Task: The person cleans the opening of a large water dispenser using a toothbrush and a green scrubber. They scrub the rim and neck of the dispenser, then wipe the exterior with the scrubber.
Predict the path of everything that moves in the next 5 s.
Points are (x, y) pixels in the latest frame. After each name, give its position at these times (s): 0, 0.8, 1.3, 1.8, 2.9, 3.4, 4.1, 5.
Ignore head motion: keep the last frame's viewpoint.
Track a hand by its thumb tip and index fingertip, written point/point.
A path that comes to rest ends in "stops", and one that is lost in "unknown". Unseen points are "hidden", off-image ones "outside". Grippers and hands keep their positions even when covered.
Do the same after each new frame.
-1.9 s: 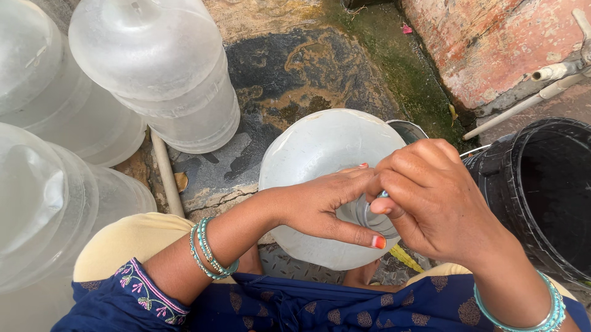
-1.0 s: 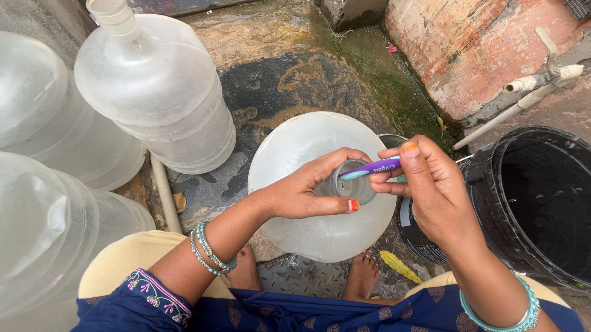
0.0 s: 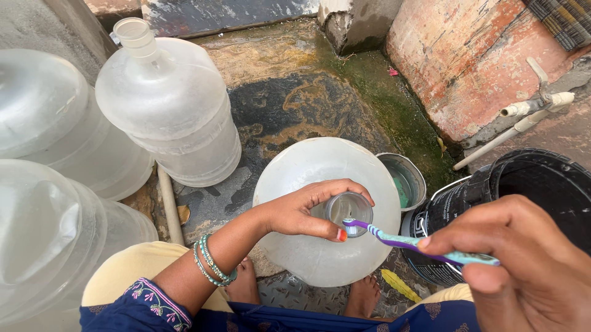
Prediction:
purple and teal toothbrush: (416, 244) (377, 215) (373, 210) (361, 211) (356, 218) (354, 218) (354, 202) (360, 193)
left hand: (339, 237)/(369, 204) (344, 231)/(368, 196) (348, 232)/(371, 196) (348, 237)/(367, 203) (346, 241)/(368, 206) (348, 239)/(371, 204) (351, 230)/(361, 178) (336, 240)/(357, 172)
right hand: (453, 249)/(435, 238) (409, 210)/(399, 201) (392, 196)/(381, 193) (375, 201)/(368, 201) (372, 219)/(371, 218) (348, 199)/(354, 206) (372, 189)/(362, 196) (366, 167)/(357, 178)

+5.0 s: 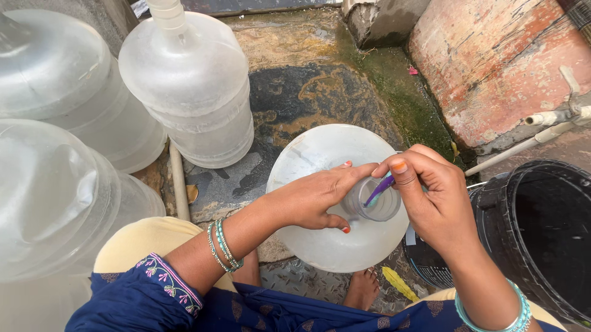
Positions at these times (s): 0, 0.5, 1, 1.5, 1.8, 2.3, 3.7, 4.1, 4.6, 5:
purple and teal toothbrush: (381, 187) (371, 174) (405, 190) (397, 193) (404, 208) (419, 220) (387, 207) (392, 210) (378, 184) (369, 212)
large translucent water jug: (338, 196) (334, 191) (339, 197) (339, 197) (339, 197) (341, 198) (340, 201) (342, 203) (338, 199) (327, 208)
left hand: (347, 232)/(377, 166) (342, 220)/(366, 159) (355, 223)/(377, 173) (352, 223)/(373, 174) (353, 223)/(373, 172) (363, 230)/(373, 175) (361, 232)/(373, 190) (363, 237)/(375, 196) (359, 227)/(370, 179) (330, 247)/(373, 201)
right hand: (391, 162)/(378, 172) (382, 167)/(370, 164) (430, 165)/(413, 171) (420, 175)/(406, 179) (424, 202)/(414, 200) (449, 226)/(434, 216) (409, 193)/(401, 202) (418, 197)/(405, 204) (405, 173)/(386, 173) (386, 191)/(370, 202)

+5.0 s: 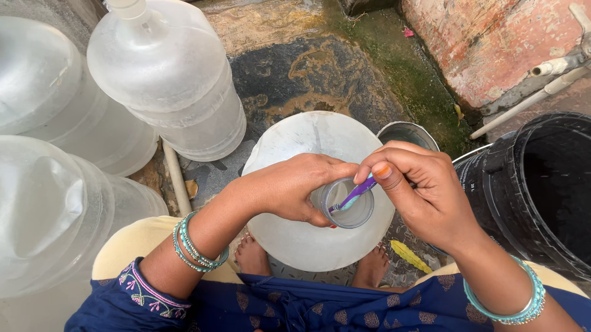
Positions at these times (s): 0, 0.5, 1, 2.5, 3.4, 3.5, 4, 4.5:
purple and teal toothbrush: (360, 189) (360, 194) (359, 201) (425, 196) (366, 187) (378, 185) (368, 183) (362, 196)
left hand: (326, 229)/(366, 176) (339, 237)/(365, 214) (339, 231)/(367, 195) (342, 213)/(369, 167) (356, 229)/(374, 180) (354, 230)/(373, 180) (356, 233)/(374, 177) (347, 229)/(369, 188)
right hand: (375, 165)/(362, 178) (341, 219)/(362, 207) (350, 180)/(354, 190) (487, 181)/(457, 184) (372, 165)/(368, 169) (391, 167)/(384, 173) (375, 166)/(370, 170) (353, 175)/(356, 177)

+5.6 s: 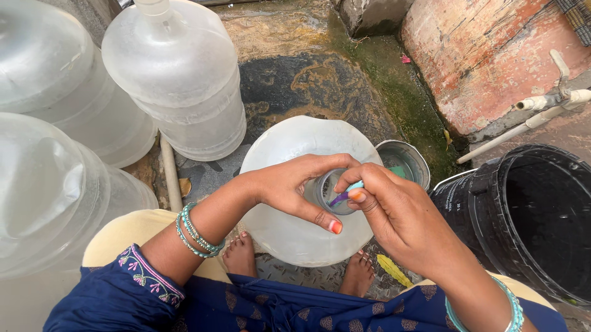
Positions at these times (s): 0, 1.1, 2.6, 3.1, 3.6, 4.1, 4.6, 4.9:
purple and teal toothbrush: (344, 196) (354, 191) (363, 215) (368, 205) (373, 187) (359, 208) (366, 197) (356, 212)
large translucent water jug: (311, 190) (314, 192) (316, 196) (317, 192) (316, 190) (315, 204) (324, 198) (322, 205)
left hand: (336, 229)/(361, 185) (340, 227)/(368, 185) (330, 234)/(359, 201) (339, 221)/(362, 190) (347, 218)/(367, 182) (349, 259)/(366, 220) (358, 242)/(375, 205) (350, 257)/(366, 223)
right hand: (355, 194)/(348, 188) (368, 182)/(360, 180) (375, 215)/(369, 207) (391, 204)/(380, 198) (396, 179)/(383, 173) (362, 213)/(357, 207) (372, 181)/(369, 190) (368, 215)/(369, 211)

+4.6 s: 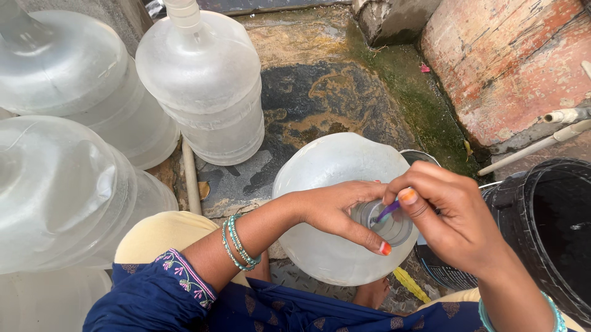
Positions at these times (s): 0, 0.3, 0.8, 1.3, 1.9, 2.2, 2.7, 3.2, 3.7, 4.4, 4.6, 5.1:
purple and teal toothbrush: (390, 208) (380, 223) (394, 195) (398, 170) (391, 198) (392, 188) (374, 207) (407, 200) (411, 207) (400, 192) (440, 224) (438, 233)
large translucent water jug: (344, 207) (342, 214) (341, 205) (331, 190) (351, 204) (355, 198) (350, 204) (349, 195) (344, 191) (347, 192) (348, 194) (349, 196)
left hand: (380, 254)/(396, 217) (371, 269)/(386, 234) (383, 242)/(402, 205) (382, 205)/(388, 163) (377, 248)/(392, 190) (382, 224)/(391, 177) (375, 253)/(394, 199) (395, 230)/(401, 179) (388, 217)/(393, 168) (384, 217)/(386, 167) (383, 218)/(387, 170) (385, 217)/(392, 173)
right hand: (397, 193)/(392, 201) (392, 227)/(392, 223) (414, 175)/(396, 184) (437, 161)/(409, 161) (410, 178)/(391, 193) (416, 170)/(393, 178) (385, 197)/(371, 188) (433, 186)/(413, 185) (443, 208)/(431, 198) (432, 184)/(413, 187) (503, 243)/(462, 235) (509, 256)/(460, 248)

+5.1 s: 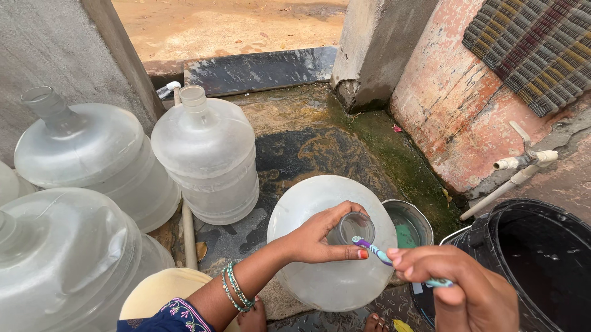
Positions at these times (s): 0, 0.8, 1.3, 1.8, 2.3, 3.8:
purple and teal toothbrush: (395, 262) (371, 236) (384, 258) (373, 245) (366, 243) (399, 267)
left hand: (364, 258)/(367, 220) (359, 257)/(365, 220) (361, 262)/(369, 224) (365, 270)/(374, 229) (366, 271)/(370, 237) (356, 277)/(366, 229)
right hand: (444, 273)/(416, 274) (385, 234)/(368, 228) (415, 262)/(394, 261) (392, 233)/(375, 235) (377, 231)/(363, 234) (434, 269)/(409, 259)

